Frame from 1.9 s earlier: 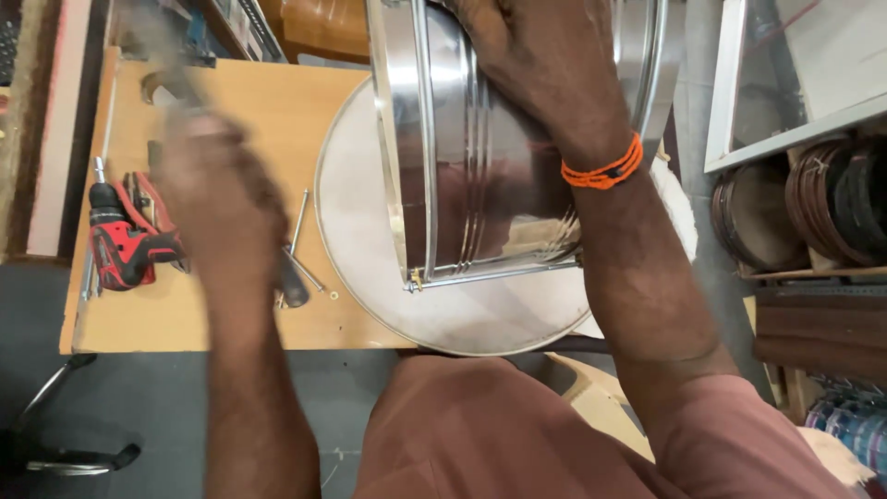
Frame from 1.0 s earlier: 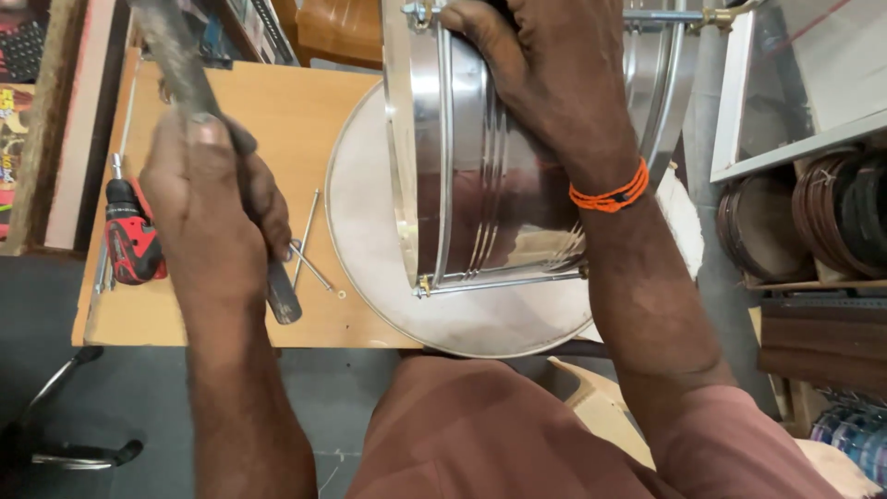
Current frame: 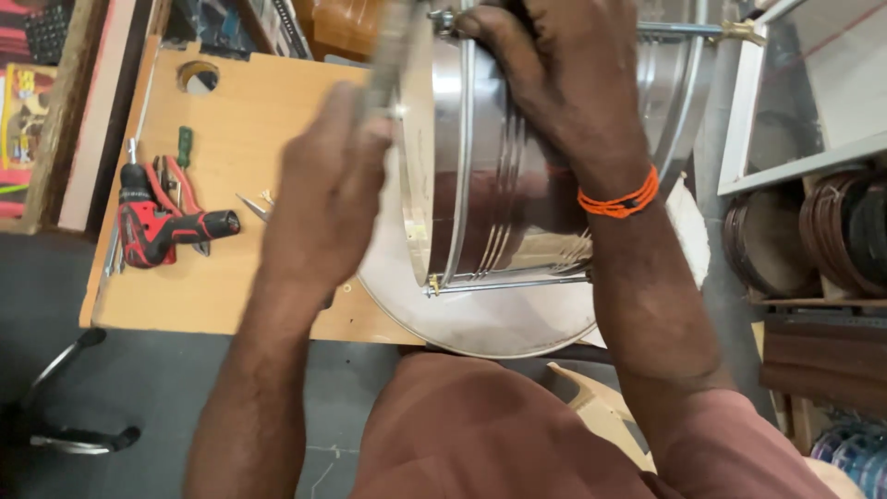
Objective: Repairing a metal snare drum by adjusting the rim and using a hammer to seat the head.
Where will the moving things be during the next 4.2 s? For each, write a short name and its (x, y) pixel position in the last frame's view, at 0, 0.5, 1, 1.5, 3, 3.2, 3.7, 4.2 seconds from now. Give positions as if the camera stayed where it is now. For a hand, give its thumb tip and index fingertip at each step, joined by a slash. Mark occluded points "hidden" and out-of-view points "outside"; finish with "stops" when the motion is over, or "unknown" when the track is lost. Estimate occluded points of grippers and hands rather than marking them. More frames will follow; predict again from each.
metal snare drum: (541, 139) (540, 135) (497, 132) (471, 149) (568, 190) (561, 184) (558, 174) (541, 114)
metal-handled hammer: (377, 104) (382, 117) (267, 265) (282, 262) (398, 336) stops
left hand: (394, 121)/(378, 137) (370, 141)/(372, 150) (268, 262)/(275, 274) (289, 263)/(277, 265) (440, 154)/(427, 111) (446, 153)/(434, 109) (435, 152)/(419, 104) (425, 182)/(410, 138)
right hand: (482, 16)/(492, 23) (475, 18)/(484, 24) (490, 6)/(493, 26) (530, 38)/(533, 29) (725, 136)/(767, 116) (740, 98)/(722, 93) (760, 97)/(742, 160) (697, 110)/(686, 112)

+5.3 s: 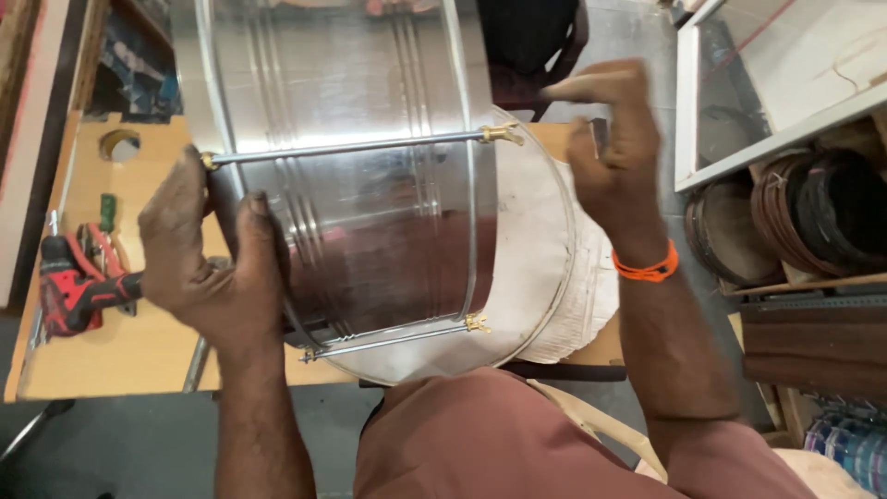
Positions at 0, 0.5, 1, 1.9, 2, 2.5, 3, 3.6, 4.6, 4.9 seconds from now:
metal snare drum: (344, 166) (346, 166) (340, 169) (351, 190) (351, 194) (354, 196) (337, 170) (335, 161) (390, 187) (384, 192)
left hand: (248, 195)/(195, 163) (245, 204)/(196, 168) (242, 206)/(186, 172) (237, 204)/(192, 188) (239, 194)/(228, 220) (232, 165)/(236, 219) (228, 186)/(234, 237) (230, 189)/(229, 238) (227, 17)/(258, 27) (232, 53)/(245, 56)
right hand: (573, 130)/(533, 106) (565, 149)/(515, 122) (569, 125)/(553, 76) (510, 125)/(515, 163) (508, 129)/(506, 119) (513, 82)/(525, 126) (509, 95)/(491, 121) (489, 122)/(495, 127) (463, 18)/(447, 26) (486, 35)/(485, 41)

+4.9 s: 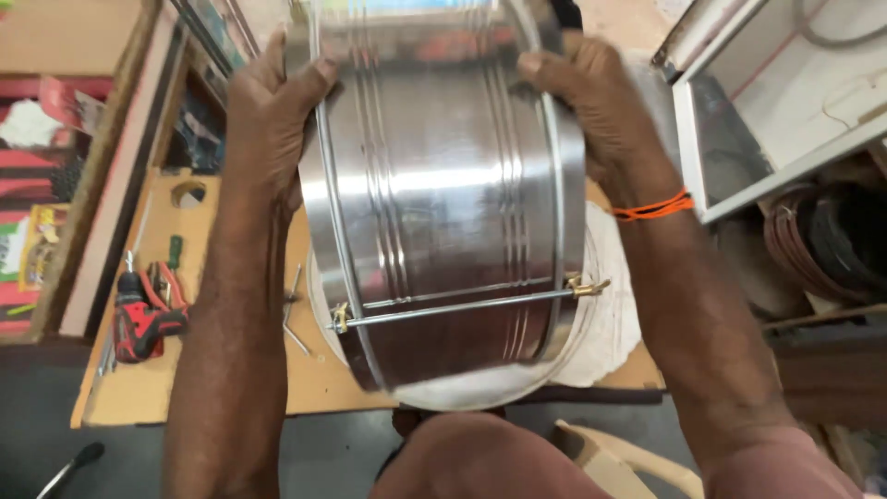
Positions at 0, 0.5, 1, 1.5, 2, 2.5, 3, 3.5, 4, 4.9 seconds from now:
metal snare drum: (437, 194) (428, 182) (426, 187) (437, 201) (429, 206) (408, 198) (397, 194) (391, 187) (388, 187) (383, 194)
left hand: (332, 79)/(336, 84) (365, 238)/(358, 207) (351, 217)/(343, 243) (358, 222)/(353, 254) (352, 229)/(342, 258) (338, 236)/(301, 227) (325, 243)/(285, 216) (322, 246)/(279, 222) (318, 242)/(272, 218) (316, 251)/(271, 222)
right hand: (527, 69)/(524, 76) (523, 240)/(527, 230) (525, 231)/(530, 239) (522, 237)/(518, 233) (565, 215)/(593, 186) (565, 188)/(561, 196) (551, 188)/(550, 222) (544, 195)/(545, 234) (541, 196)/(545, 229) (533, 245)/(549, 187)

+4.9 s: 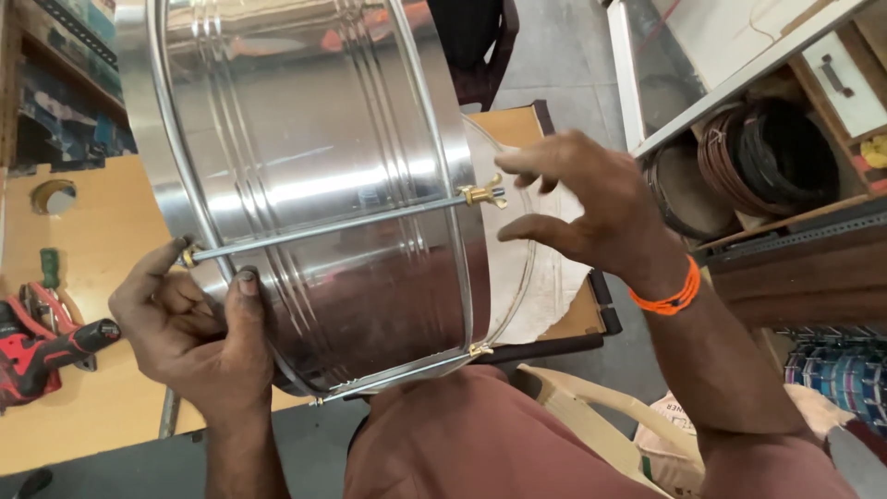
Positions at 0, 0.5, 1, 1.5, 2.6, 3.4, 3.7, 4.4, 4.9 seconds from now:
metal snare drum: (312, 194) (314, 187) (314, 198) (323, 206) (352, 214) (343, 207) (336, 218) (362, 221) (367, 195)
left hand: (244, 278)/(176, 257) (240, 266)/(172, 251) (241, 257)/(168, 242) (277, 303)/(262, 319) (268, 252)/(267, 248) (284, 287)/(282, 285) (290, 331)/(283, 334) (174, 56)/(204, 74) (253, 201)/(261, 194)
right hand: (498, 238)/(506, 165) (494, 157)/(509, 194) (481, 198)/(492, 156) (473, 283)/(504, 267) (487, 256)/(468, 242) (697, 265)/(788, 156) (409, 98)/(417, 79) (426, 54)/(437, 48) (476, 200)/(479, 162)

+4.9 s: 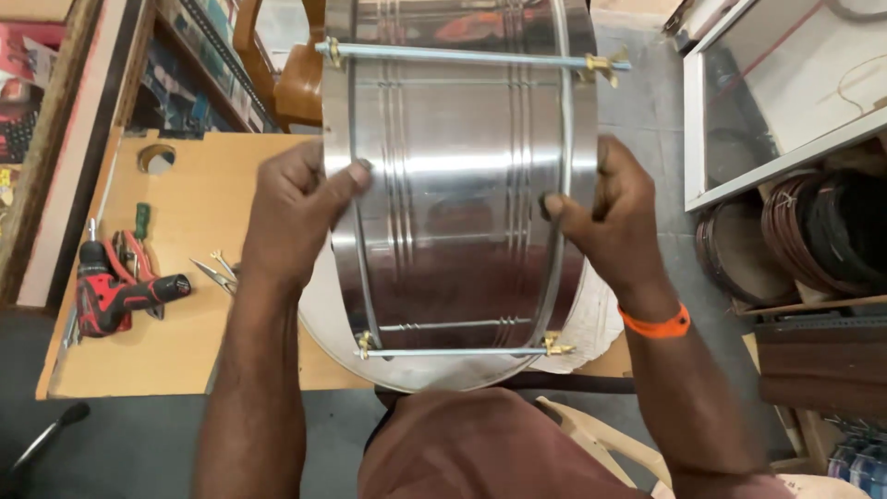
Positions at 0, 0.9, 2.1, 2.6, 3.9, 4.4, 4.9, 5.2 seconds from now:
metal snare drum: (457, 180) (455, 194) (452, 191) (452, 200) (445, 199) (448, 196) (452, 206) (426, 218)
left hand: (365, 168)/(366, 167) (375, 221)/(380, 215) (369, 217)/(374, 204) (366, 226)/(374, 221) (359, 222)/(366, 213) (362, 222)/(370, 215) (363, 203)/(327, 210) (342, 216)/(322, 220)
right hand: (553, 199)/(559, 167) (606, 155)/(621, 154) (626, 145)/(619, 122) (622, 164)/(627, 140) (626, 162)/(643, 122) (615, 158)/(619, 145) (413, 82)/(381, 56) (340, 134)/(297, 100)

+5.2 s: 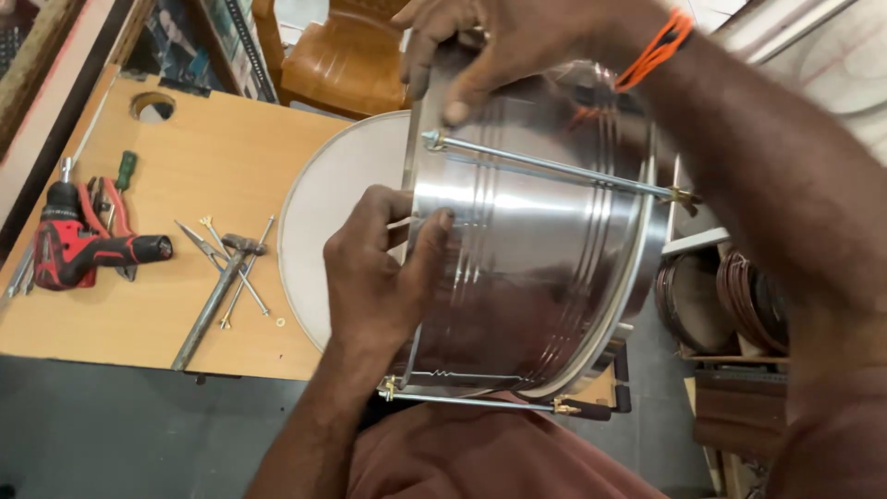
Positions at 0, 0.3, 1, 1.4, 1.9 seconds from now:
metal snare drum: (527, 229) (533, 210) (538, 228) (542, 212) (542, 208)
left hand: (446, 210)/(421, 210) (438, 199)/(418, 209) (448, 183)/(420, 205) (447, 185)/(436, 128) (451, 181)/(436, 122)
right hand: (450, 123)/(413, 77) (456, 113)/(427, 82) (454, 133)/(432, 114) (782, 145)/(746, 162) (725, 238)/(723, 236)

